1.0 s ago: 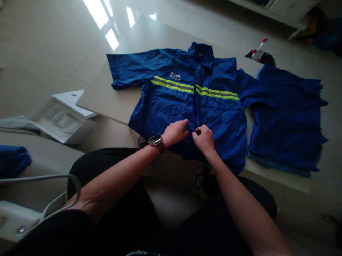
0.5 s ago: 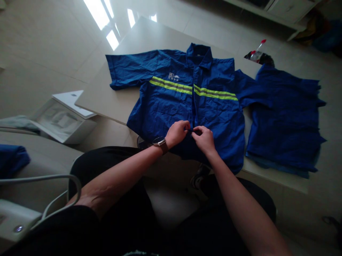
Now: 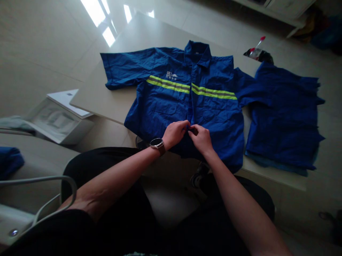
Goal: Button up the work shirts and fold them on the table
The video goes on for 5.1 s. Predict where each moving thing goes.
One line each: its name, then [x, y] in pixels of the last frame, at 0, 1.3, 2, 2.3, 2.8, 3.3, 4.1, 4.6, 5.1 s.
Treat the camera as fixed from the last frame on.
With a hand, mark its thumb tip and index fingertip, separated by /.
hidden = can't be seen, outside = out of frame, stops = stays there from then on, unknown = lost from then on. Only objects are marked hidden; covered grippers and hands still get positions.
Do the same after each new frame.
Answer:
blue work shirt with reflective stripes: [188, 105] [188, 106] [191, 108] [189, 110] [188, 115] [191, 118] stops
left hand: [184, 130]/[189, 128] [184, 132]/[186, 130] [187, 136]/[189, 133] [187, 138]/[186, 138] [183, 133]/[186, 121] [183, 132]/[190, 129] [187, 128]/[188, 128] [187, 128]/[189, 129] [190, 129]/[189, 130]
right hand: [189, 132]/[188, 130] [190, 130]/[190, 131] [197, 132]/[194, 130] [195, 133]/[194, 131] [188, 138]/[189, 140] [189, 133]/[195, 131] [194, 131]/[192, 128] stops

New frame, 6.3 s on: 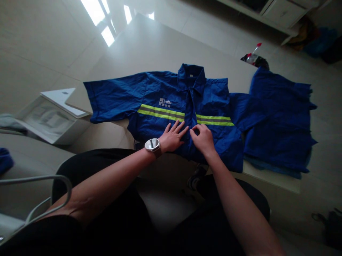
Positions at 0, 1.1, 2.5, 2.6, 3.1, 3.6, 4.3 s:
blue work shirt with reflective stripes: [190, 124] [193, 135] [187, 138] stops
left hand: [183, 143]/[188, 128] [189, 128]/[190, 125] [187, 130]/[187, 129] [186, 130]/[187, 128] [185, 130]/[189, 125] [186, 131]/[188, 129] [190, 131]/[190, 129]

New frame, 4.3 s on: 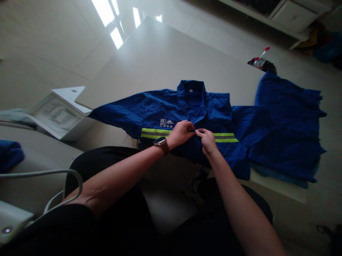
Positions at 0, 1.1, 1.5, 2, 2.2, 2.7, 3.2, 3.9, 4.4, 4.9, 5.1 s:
blue work shirt with reflective stripes: [191, 142] [192, 143] [192, 144] [192, 144] [192, 144] [192, 144] [192, 145] [189, 138] [180, 134] [178, 119] [178, 119]
left hand: [193, 133]/[194, 131] [191, 124]/[192, 121] [189, 123]/[189, 122] [192, 122]/[195, 123] [193, 121]/[195, 123] [194, 124]/[196, 124] [192, 124]/[194, 119] [163, 111]/[158, 101] [146, 86]/[144, 85] [181, 73]/[185, 66] [183, 72]/[186, 64]
right hand: [194, 131]/[195, 131] [199, 127]/[199, 127] [198, 127]/[200, 127] [198, 126]/[197, 125] [200, 124]/[198, 124] [198, 125]/[196, 125] [198, 123]/[199, 124] [199, 121]/[200, 123] [221, 108]/[222, 110] [215, 69]/[218, 75] [204, 68]/[207, 66]

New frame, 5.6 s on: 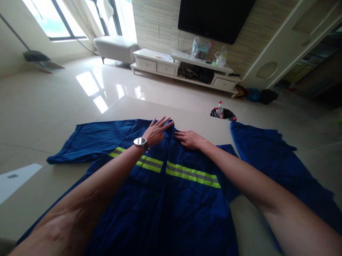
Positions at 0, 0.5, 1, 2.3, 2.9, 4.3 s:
blue work shirt with reflective stripes: [163, 188] [157, 187] [158, 189] [163, 184] [165, 188] [169, 185]
left hand: [163, 134]/[173, 122] [163, 129]/[164, 129] [149, 124]/[153, 119] [181, 132]/[180, 125] [187, 139]/[185, 127] unknown
right hand: [180, 142]/[173, 136] [223, 160]/[223, 150] [224, 155]/[223, 153] [249, 145]/[255, 138] [202, 158]/[198, 149] [198, 179]/[195, 166]

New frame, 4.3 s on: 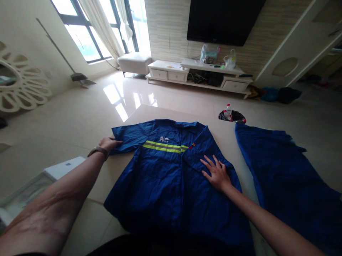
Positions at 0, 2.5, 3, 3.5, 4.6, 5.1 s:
blue work shirt with reflective stripes: [179, 174] [180, 225] [180, 180] [181, 169] [174, 179] [175, 184]
right hand: [203, 171]/[201, 160] outside [292, 192]/[284, 190] [210, 180]/[214, 168] [221, 243]/[211, 218] [208, 183]/[214, 171]

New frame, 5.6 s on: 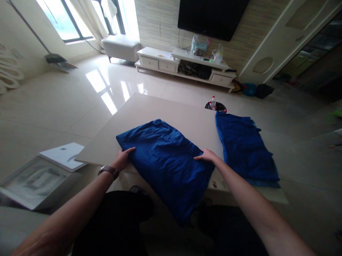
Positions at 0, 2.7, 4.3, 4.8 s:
blue work shirt with reflective stripes: [168, 162] [248, 150] stops
left hand: [136, 148]/[135, 146] [227, 170]/[216, 159] outside outside
right hand: [195, 159]/[199, 157] [283, 193]/[284, 191] unknown

